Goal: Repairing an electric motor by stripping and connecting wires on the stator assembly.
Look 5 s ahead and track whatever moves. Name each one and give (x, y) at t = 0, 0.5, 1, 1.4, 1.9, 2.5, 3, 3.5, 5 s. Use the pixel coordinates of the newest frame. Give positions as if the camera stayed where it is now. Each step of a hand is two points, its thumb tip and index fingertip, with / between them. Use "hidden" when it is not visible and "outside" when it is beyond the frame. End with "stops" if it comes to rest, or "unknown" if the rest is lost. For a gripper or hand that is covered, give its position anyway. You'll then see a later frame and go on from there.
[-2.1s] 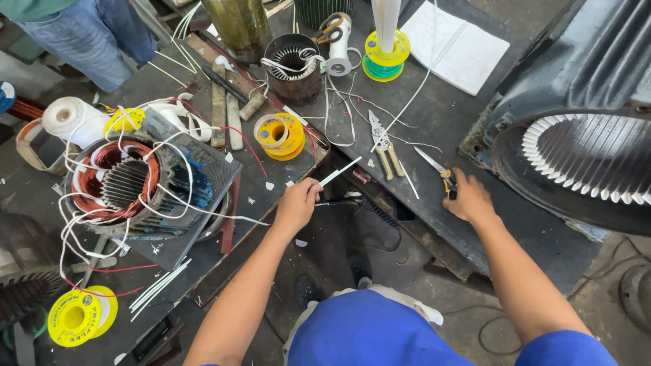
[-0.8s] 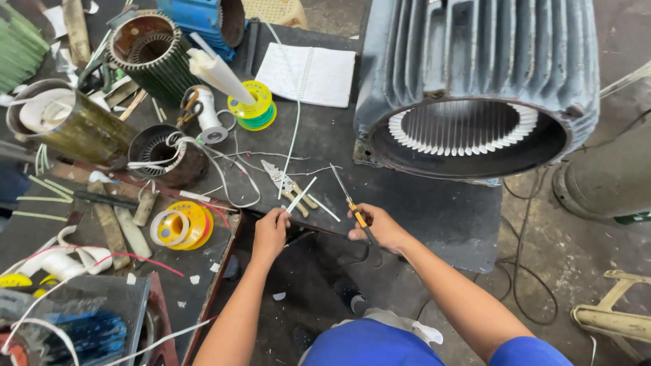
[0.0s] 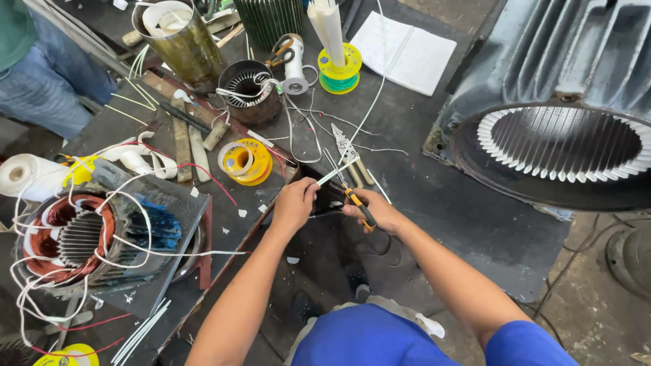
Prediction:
orange-and-black scissors: (349, 193) (364, 185) (411, 169) (421, 170) stops
white insulation sleeve piece: (334, 173) (342, 165) (282, 217) (208, 316) (169, 321) (211, 290) (270, 220) (316, 205) (312, 192)
red stator lead wire with white sleeving: (209, 175) (209, 175) (209, 175) (209, 175) (209, 175) (209, 175) (209, 175) (237, 166) (230, 159)
left hand: (314, 184)/(319, 187) (328, 172)/(332, 175) (275, 227)/(282, 229) (203, 332)/(209, 326) (132, 345)/(133, 342) (208, 298)/(212, 295) (237, 206)/(223, 199) (266, 176)/(266, 171) (267, 171)/(268, 166)
right hand: (339, 207)/(345, 206) (351, 197)/(359, 200) (425, 182)/(416, 159) (213, 298)/(210, 297) (195, 298)/(190, 297) (210, 291)/(209, 284) (251, 194)/(248, 193) (287, 188)/(283, 182) (287, 181)/(277, 162)

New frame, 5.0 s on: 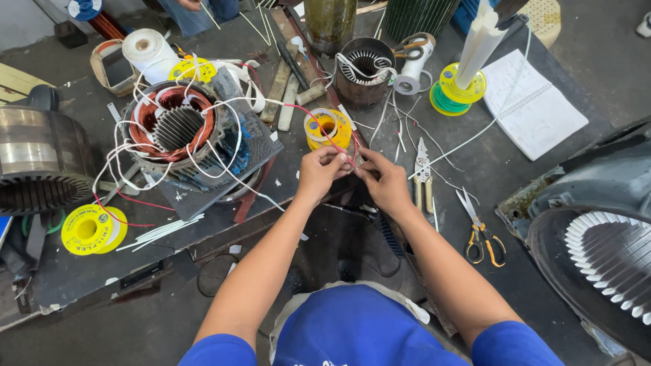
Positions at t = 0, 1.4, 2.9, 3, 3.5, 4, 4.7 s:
white insulation sleeve piece: (374, 195) (377, 193) (376, 197) (369, 194) (341, 187) (317, 186) (313, 186)
red stator lead wire with white sleeving: (321, 128) (323, 129) (307, 135) (296, 134) (273, 137) (259, 137) (263, 151)
left hand: (344, 154)/(347, 150) (349, 156)/(350, 152) (307, 126)/(312, 125) (312, 131)/(317, 129) (285, 135)/(288, 132) (275, 140)/(277, 135) (285, 161)/(286, 152)
right hand: (357, 173)/(359, 151) (360, 174)/(367, 140) (337, 156)/(343, 119) (328, 149)/(335, 111) (302, 149)/(298, 107) (287, 151)/(283, 111) (316, 181)/(304, 183)

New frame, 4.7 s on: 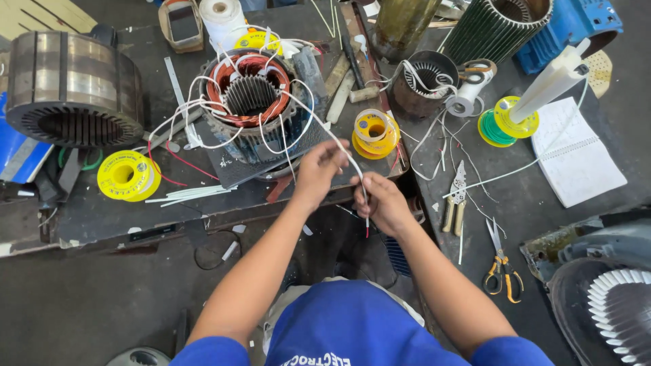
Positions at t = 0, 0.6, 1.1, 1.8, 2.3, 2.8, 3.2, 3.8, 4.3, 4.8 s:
white insulation sleeve piece: (361, 183) (335, 182) (338, 185) (350, 222) (307, 178) (338, 209) (330, 211) (299, 224) (278, 229) (281, 228)
red stator lead wire with white sleeving: (332, 137) (318, 148) (320, 147) (324, 158) (268, 119) (312, 141) (307, 137) (295, 177) (279, 148) (293, 134)
left hand: (345, 152)/(347, 144) (323, 157)/(330, 166) (323, 153)/(333, 163) (328, 171)/(338, 175) (270, 125)/(282, 126) (314, 148)/(325, 151) (305, 141)/(316, 146) (297, 255)/(306, 254) (270, 258)/(285, 269) (269, 256)/(276, 282)
right hand: (366, 178)/(352, 178) (343, 198)/(340, 190) (344, 201)/(341, 193) (361, 245)/(352, 249) (357, 263)/(351, 271) (348, 240)/(338, 240) (343, 246)/(334, 251) (308, 257)/(311, 257) (277, 211)/(276, 196) (293, 206)/(293, 191)

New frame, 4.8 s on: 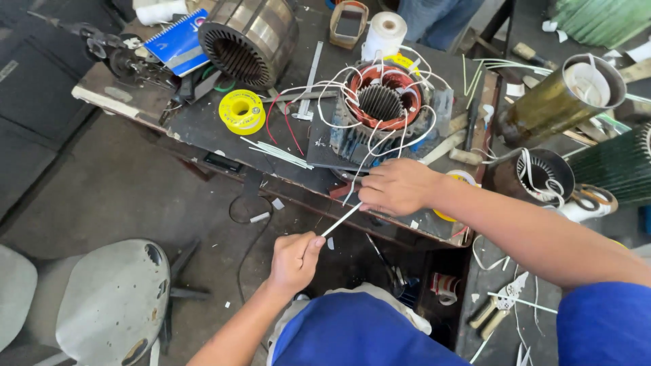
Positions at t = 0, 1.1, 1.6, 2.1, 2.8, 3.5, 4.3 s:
white insulation sleeve piece: (342, 220) (357, 237) (362, 228) (378, 238) (382, 241) (368, 235) (360, 227)
red stator lead wire with white sleeving: (401, 150) (409, 160) (415, 151) (398, 177) (406, 168) (411, 160) (411, 156)
left hand: (319, 236)/(309, 261) (338, 258)/(323, 276) (336, 257)/(323, 277) (360, 274)/(348, 285) (368, 274)/(355, 291) (355, 255)/(336, 278) (340, 247)/(340, 254)
right hand: (364, 208)/(369, 197) (372, 226)/(389, 206) (384, 211)/(393, 197) (396, 199)/(381, 196) (405, 180)/(396, 183) (377, 221)/(388, 206) (379, 212)/(389, 202)

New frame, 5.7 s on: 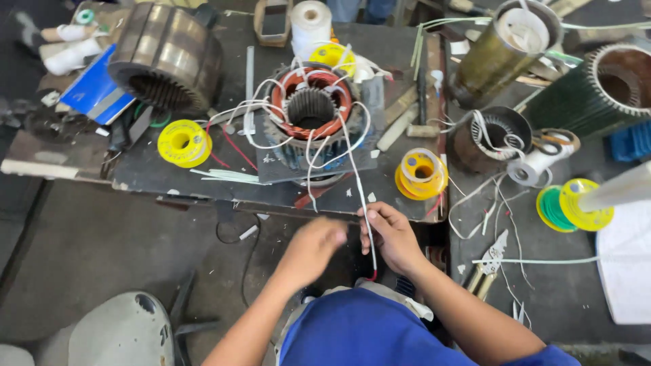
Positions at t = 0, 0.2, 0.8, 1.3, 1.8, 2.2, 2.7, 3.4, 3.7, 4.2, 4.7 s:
white insulation sleeve piece: (369, 236) (372, 228) (375, 219) (397, 237) (389, 235) (396, 245) (393, 249) (385, 230) (392, 235) (383, 254) (356, 241)
red stator lead wire with white sleeving: (355, 171) (357, 171) (354, 168) (363, 173) (349, 153) (354, 172) (357, 171) (343, 139) (344, 150) (351, 182) (347, 186)
left hand: (344, 231)/(343, 234) (363, 185)/(364, 180) (361, 177)/(364, 174) (388, 238)/(401, 214) (375, 220)/(360, 197) (372, 218)/(382, 220) (387, 235)/(377, 217) (373, 215)/(350, 186) (378, 212)/(365, 194) (373, 262)/(376, 237) (340, 212)/(350, 209)
right hand: (369, 212)/(358, 212) (373, 217)/(362, 216) (391, 248)/(381, 239) (416, 262)/(403, 265) (415, 274)/(407, 280) (411, 275)/(402, 280) (411, 277)/(404, 287) (410, 277)/(420, 295) (412, 280)/(423, 297) (407, 269)/(394, 263) (365, 268)/(355, 274)

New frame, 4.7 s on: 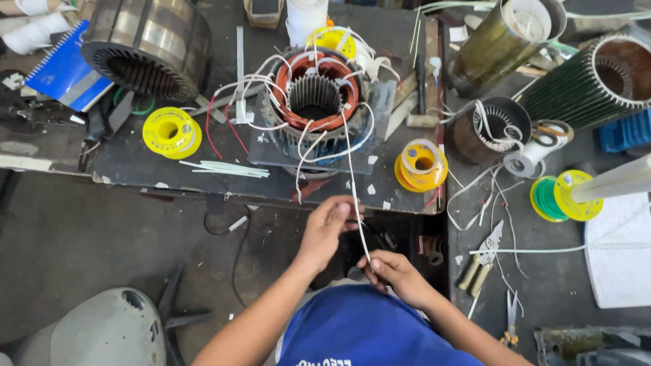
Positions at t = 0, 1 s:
left hand: (346, 206)/(356, 203) (349, 181)/(353, 182)
right hand: (371, 262)/(360, 267) (383, 268)/(372, 267)

